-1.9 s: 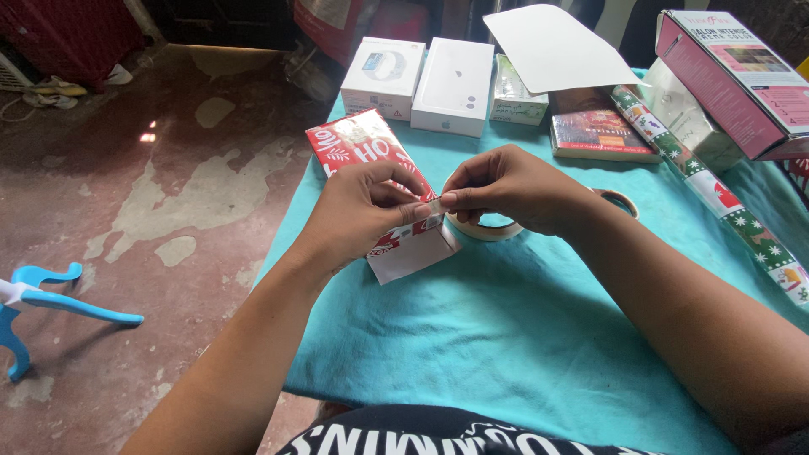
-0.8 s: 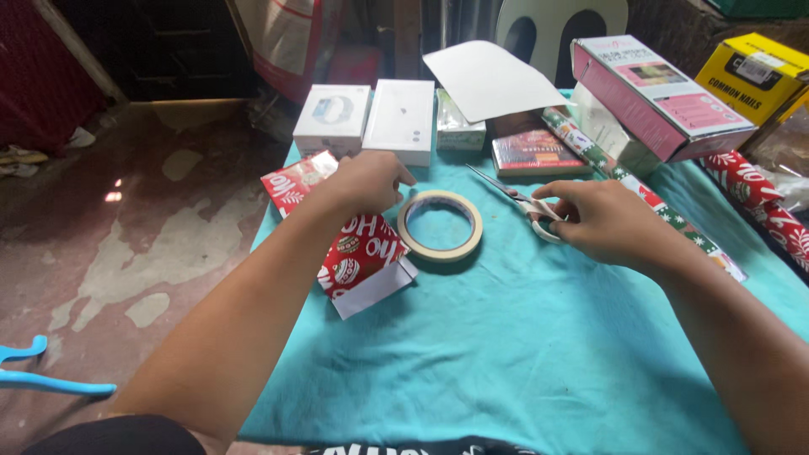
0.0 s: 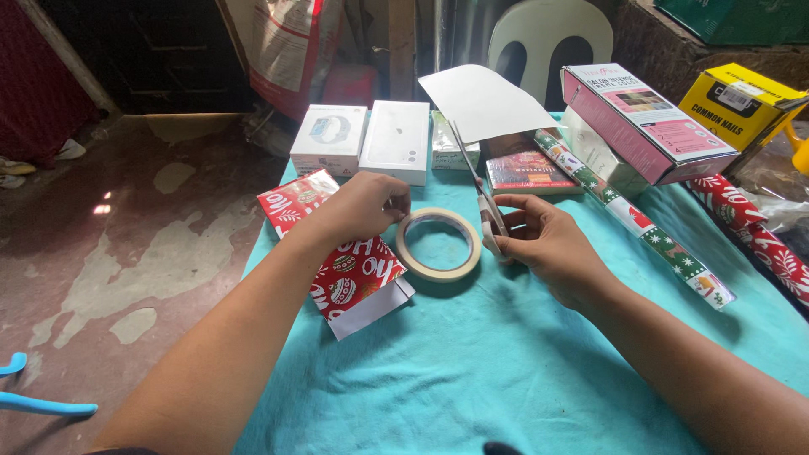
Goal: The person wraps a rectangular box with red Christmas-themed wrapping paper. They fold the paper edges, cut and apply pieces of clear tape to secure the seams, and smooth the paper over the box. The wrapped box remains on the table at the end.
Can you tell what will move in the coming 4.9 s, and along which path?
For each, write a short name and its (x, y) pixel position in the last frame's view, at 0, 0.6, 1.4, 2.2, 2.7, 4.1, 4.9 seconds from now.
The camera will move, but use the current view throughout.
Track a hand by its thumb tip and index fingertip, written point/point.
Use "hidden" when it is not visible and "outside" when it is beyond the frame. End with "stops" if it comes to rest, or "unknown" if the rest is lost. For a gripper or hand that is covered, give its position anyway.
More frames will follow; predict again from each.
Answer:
roll of cream tape: (439, 244) (489, 253) (489, 260) (490, 254) (482, 261) stops
white-handled scissors: (482, 192) (489, 177) (515, 222) (484, 212) (500, 214) hidden (517, 233)
small piece of tape: hidden (444, 232) (429, 248) (423, 240) (406, 203) (467, 212) (455, 212)
left hand: (404, 213)/(409, 208) (434, 236)/(425, 229) (414, 244)/(404, 230) (405, 235)/(399, 226) (403, 202)/(403, 212) (407, 230)/(437, 232) (436, 228)/(420, 203)
right hand: (491, 241)/(491, 204) (500, 230)/(500, 188) (556, 233)/(525, 198) (517, 201)/(490, 193) (527, 238)/(504, 205) (484, 215)/(478, 218) (475, 220)/(461, 225)

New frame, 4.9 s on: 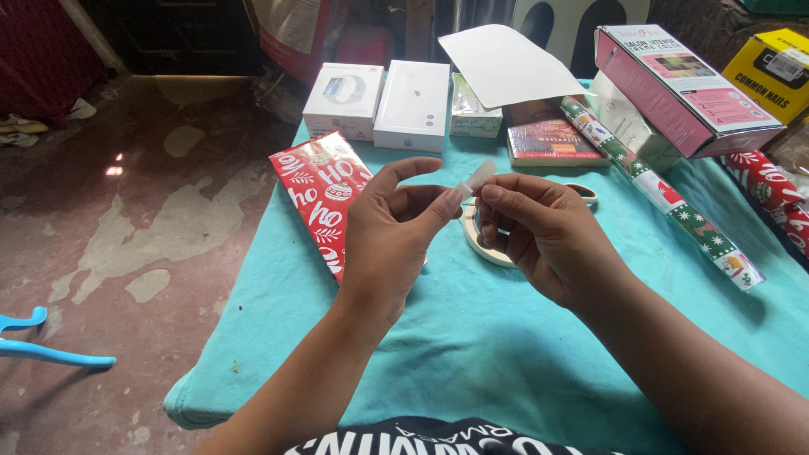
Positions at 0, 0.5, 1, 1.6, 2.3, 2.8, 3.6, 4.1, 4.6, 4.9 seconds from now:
small piece of tape: (477, 179) (475, 187) (473, 202) (472, 211) (472, 207) (470, 210) (451, 220) (453, 233) stops
left hand: (457, 195)/(440, 169) (461, 200)/(447, 171) (467, 204)/(452, 175) (473, 212)/(455, 179) (463, 211)/(460, 189) (465, 213)/(453, 190) (448, 222)/(436, 196) (443, 235)/(437, 195) (443, 232)/(417, 187) (438, 237)/(427, 199)
right hand: (497, 189)/(482, 194) (494, 196)/(486, 185) (496, 192)/(476, 198) (493, 196)/(476, 204) (496, 192)/(478, 200) (510, 183)/(477, 194) (480, 198)/(456, 207) (471, 229)/(462, 226) (463, 234)/(458, 229) (468, 222)/(457, 226)

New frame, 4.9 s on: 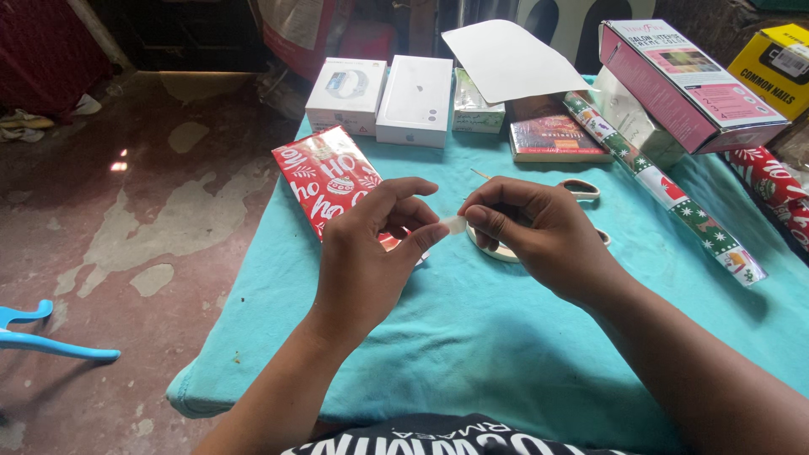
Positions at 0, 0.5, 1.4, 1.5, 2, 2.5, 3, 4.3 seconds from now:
small piece of tape: (454, 225) (452, 225) (349, 237) (349, 235) (345, 242) stops
left hand: (442, 230)/(431, 192) (412, 231)/(401, 195) (335, 238)/(337, 226) (334, 240)/(337, 226) (330, 242)/(334, 223) (341, 245)/(329, 222) (338, 242)/(328, 222) (343, 254)/(339, 239)
right hand: (472, 215)/(461, 219) (471, 216)/(461, 222) (358, 228)/(362, 229) (356, 227)/(360, 228) (349, 235)/(354, 236) (352, 237)/(358, 238) (351, 236)/(356, 234) (366, 249)/(361, 235)

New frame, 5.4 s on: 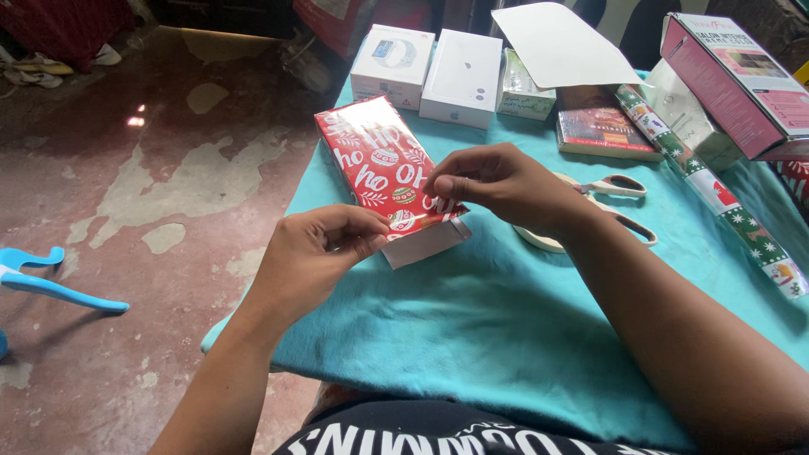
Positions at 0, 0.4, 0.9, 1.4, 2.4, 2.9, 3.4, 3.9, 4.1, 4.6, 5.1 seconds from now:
left hand: (381, 240)/(384, 230) (394, 213)/(383, 195) (405, 220)/(394, 214) (394, 199)/(392, 174) (405, 213)/(390, 207) (407, 221)/(389, 205) (408, 232)/(393, 198) (406, 232)/(393, 205) (406, 235)/(397, 200) (405, 222)/(397, 201) (397, 242)/(399, 196)
right hand: (442, 189)/(427, 192) (442, 210)/(436, 197) (445, 211)/(441, 203) (421, 190)/(394, 162) (435, 214)/(412, 204) (438, 220)/(411, 209) (437, 223)/(407, 203) (442, 228)/(408, 199) (445, 229)/(409, 204) (443, 228)/(412, 209) (445, 230)/(405, 201)

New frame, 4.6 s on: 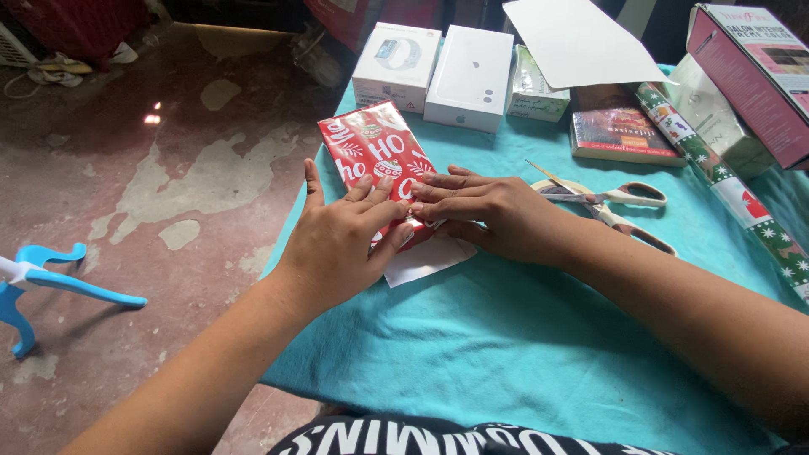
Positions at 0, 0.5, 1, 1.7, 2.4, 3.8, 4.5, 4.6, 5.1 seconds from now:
left hand: (407, 231)/(400, 210) (399, 251)/(401, 204) (387, 256)/(402, 204) (387, 258)/(403, 206) (403, 247)/(396, 217) (388, 241)/(410, 221) (408, 246)/(416, 225) (415, 239)/(422, 206) (427, 234)/(441, 190)
right hand: (447, 237)/(415, 218) (448, 238)/(408, 210) (458, 242)/(406, 208) (467, 238)/(420, 210) (454, 234)/(415, 206) (447, 236)/(418, 213) (493, 212)/(491, 207) (474, 247)/(489, 234) (465, 252)/(480, 238)

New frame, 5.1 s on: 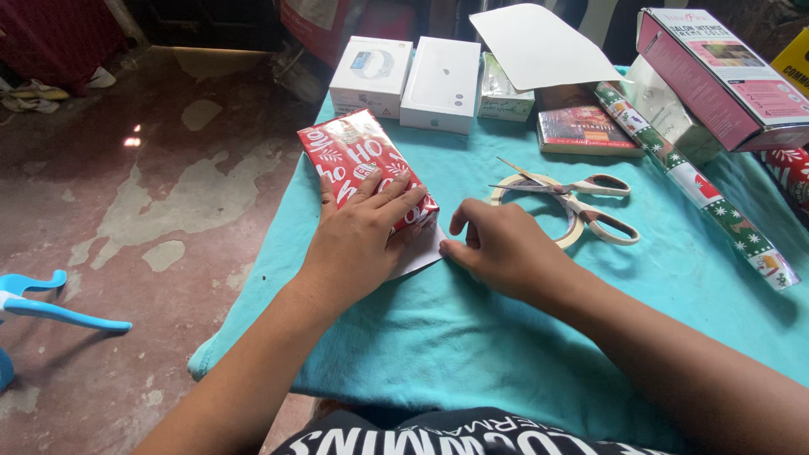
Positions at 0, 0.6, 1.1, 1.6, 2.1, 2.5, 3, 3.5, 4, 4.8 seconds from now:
white tape backing strip: hidden hidden hidden hidden (446, 229) (446, 236) (537, 134) (545, 165) stops
left hand: (408, 234)/(419, 191) (411, 230)/(416, 189) (429, 217)/(418, 189) (432, 215)/(420, 193) (432, 218)/(419, 193) (423, 214)/(409, 191) (409, 195)/(404, 178) (370, 287)/(376, 249) (360, 249)/(360, 243) (360, 252)/(362, 220)
right hand: (446, 249)/(460, 235) (453, 245)/(448, 226) (459, 250)/(447, 239) (466, 252)/(465, 241) (464, 250)/(467, 241) (469, 255)/(468, 247) (549, 146)/(542, 132) (549, 160)/(536, 136) (448, 240)/(441, 220) (426, 231)/(423, 212)

